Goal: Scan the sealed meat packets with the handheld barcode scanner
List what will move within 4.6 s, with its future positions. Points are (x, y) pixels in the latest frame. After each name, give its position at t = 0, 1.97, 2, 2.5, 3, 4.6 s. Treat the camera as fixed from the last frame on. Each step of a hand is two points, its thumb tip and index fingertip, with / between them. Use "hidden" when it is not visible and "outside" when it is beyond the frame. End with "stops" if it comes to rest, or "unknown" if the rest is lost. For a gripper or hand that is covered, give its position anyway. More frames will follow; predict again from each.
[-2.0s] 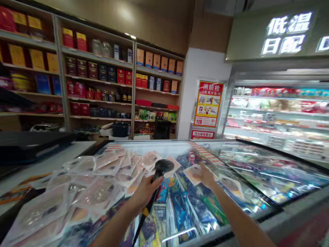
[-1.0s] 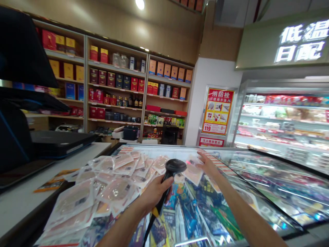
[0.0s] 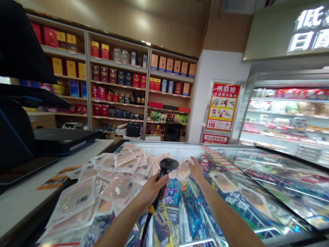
black handheld barcode scanner: (165, 174) (174, 175) (174, 175) (172, 174) (169, 172) (198, 182)
sealed pink meat packet: (224, 182) (210, 168) (209, 167) (197, 163) (192, 167) hidden
left hand: (169, 174)/(167, 183) (178, 177)/(175, 188) (177, 176)/(175, 188) (173, 174)/(173, 188) (172, 173)/(171, 184) (202, 185)/(199, 196)
right hand: (191, 163)/(192, 157) (204, 170)/(212, 160) (204, 170)/(212, 160) (193, 168)/(204, 157) (192, 167)/(202, 157) (244, 193)/(241, 192)

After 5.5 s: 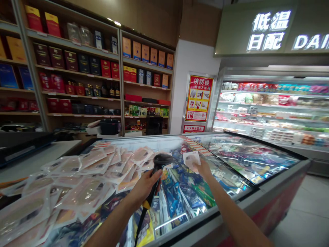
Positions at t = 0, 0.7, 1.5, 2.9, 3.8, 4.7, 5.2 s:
black handheld barcode scanner: (159, 169) (143, 166) (125, 165) (120, 171) (125, 174) (126, 176) (124, 173)
sealed pink meat packet: (192, 160) (167, 153) (158, 159) (149, 147) (157, 151) (159, 151) hidden
left hand: (163, 170)/(161, 180) (144, 166)/(145, 176) (129, 166)/(130, 174) (122, 174)/(124, 183) (125, 180)/(127, 189) (125, 182)/(132, 185) (124, 177)/(127, 186)
right hand: (194, 163)/(193, 160) (172, 155)/(171, 153) (167, 155)/(170, 151) (161, 148)/(161, 148) (169, 148)/(169, 149) (169, 149)/(168, 150) unknown

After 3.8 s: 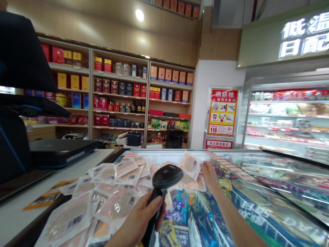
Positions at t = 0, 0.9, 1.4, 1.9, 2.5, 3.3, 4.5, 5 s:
black handheld barcode scanner: (162, 189) (164, 192) (160, 187) (165, 190) (183, 184) (176, 185) (181, 189) (180, 190)
sealed pink meat packet: hidden hidden (196, 178) (196, 178) (198, 176) (201, 173) (220, 177) (223, 180)
sealed pink meat packet: (190, 165) (191, 166) hidden hidden (223, 177) (228, 181) hidden hidden
left hand: (163, 197)/(164, 208) (164, 199)/(170, 205) (161, 192)/(163, 204) (168, 198)/(168, 209) (188, 191)/(186, 200) (180, 189)/(180, 203) (186, 196)/(185, 208) (184, 194)/(184, 208)

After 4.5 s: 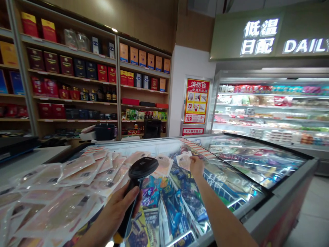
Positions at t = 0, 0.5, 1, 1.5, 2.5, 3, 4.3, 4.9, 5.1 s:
black handheld barcode scanner: (138, 180) (137, 180) (129, 177) (119, 173) (136, 181) (136, 180) (96, 177) (99, 177) (107, 179)
sealed pink meat packet: (163, 165) (163, 165) (158, 166) (140, 169) (162, 167) (165, 165) (191, 162) stops
sealed pink meat packet: (185, 161) (187, 162) (195, 162) (195, 162) (195, 162) (195, 162) hidden hidden hidden
left hand: (141, 185)/(141, 197) (140, 184)/(140, 198) (131, 179)/(133, 190) (124, 175)/(124, 185) (140, 185)/(140, 198) (138, 184)/(141, 191) (102, 179)/(107, 185) (105, 180)/(105, 191) (112, 184)/(112, 195)
right hand: (193, 160)/(190, 157) (181, 168)/(181, 165) (164, 160)/(169, 157) (140, 169)/(152, 154) (171, 163)/(169, 161) (174, 162)/(172, 160) (189, 162)/(194, 161) (154, 161)/(158, 162) (149, 165)/(156, 163)

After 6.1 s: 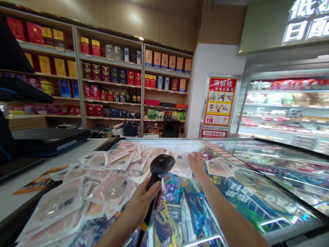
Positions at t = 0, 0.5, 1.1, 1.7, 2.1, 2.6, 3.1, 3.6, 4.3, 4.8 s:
black handheld barcode scanner: (158, 175) (157, 174) (157, 173) (133, 172) (125, 173) (138, 174) (158, 179) (155, 181) (137, 172) (138, 172)
sealed pink meat packet: (182, 165) (191, 165) (219, 169) (217, 167) (225, 176) (225, 176) (225, 176) (225, 176) hidden hidden
sealed pink meat packet: hidden hidden hidden (174, 161) (164, 162) (179, 162) (193, 163) (195, 163) (214, 170) (217, 170)
left hand: (162, 181)/(161, 190) (160, 179)/(160, 189) (162, 179)/(160, 190) (139, 176)/(136, 185) (130, 177)/(129, 188) (140, 182)/(141, 192) (162, 187)/(159, 198) (156, 188)/(154, 200) (142, 176)/(141, 186) (140, 176)/(141, 187)
right hand: (190, 154)/(189, 154) (197, 155)/(196, 155) (223, 162)/(221, 161) (212, 158)/(213, 156) (167, 151)/(169, 161) unknown

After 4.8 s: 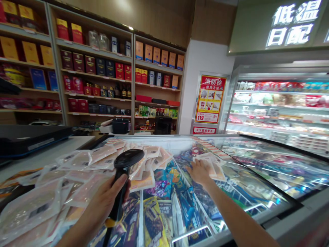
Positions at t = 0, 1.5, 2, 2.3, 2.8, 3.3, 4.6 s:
black handheld barcode scanner: (125, 171) (146, 173) (148, 180) (146, 180) (142, 180) (137, 178) (147, 176)
sealed pink meat packet: (162, 159) hidden hidden hidden (183, 164) (176, 174) (186, 157)
left hand: (128, 175)/(129, 186) (148, 179)/(147, 190) (151, 187)/(149, 199) (147, 185)/(147, 197) (143, 184)/(142, 197) (139, 182)/(138, 197) (147, 180)/(146, 194)

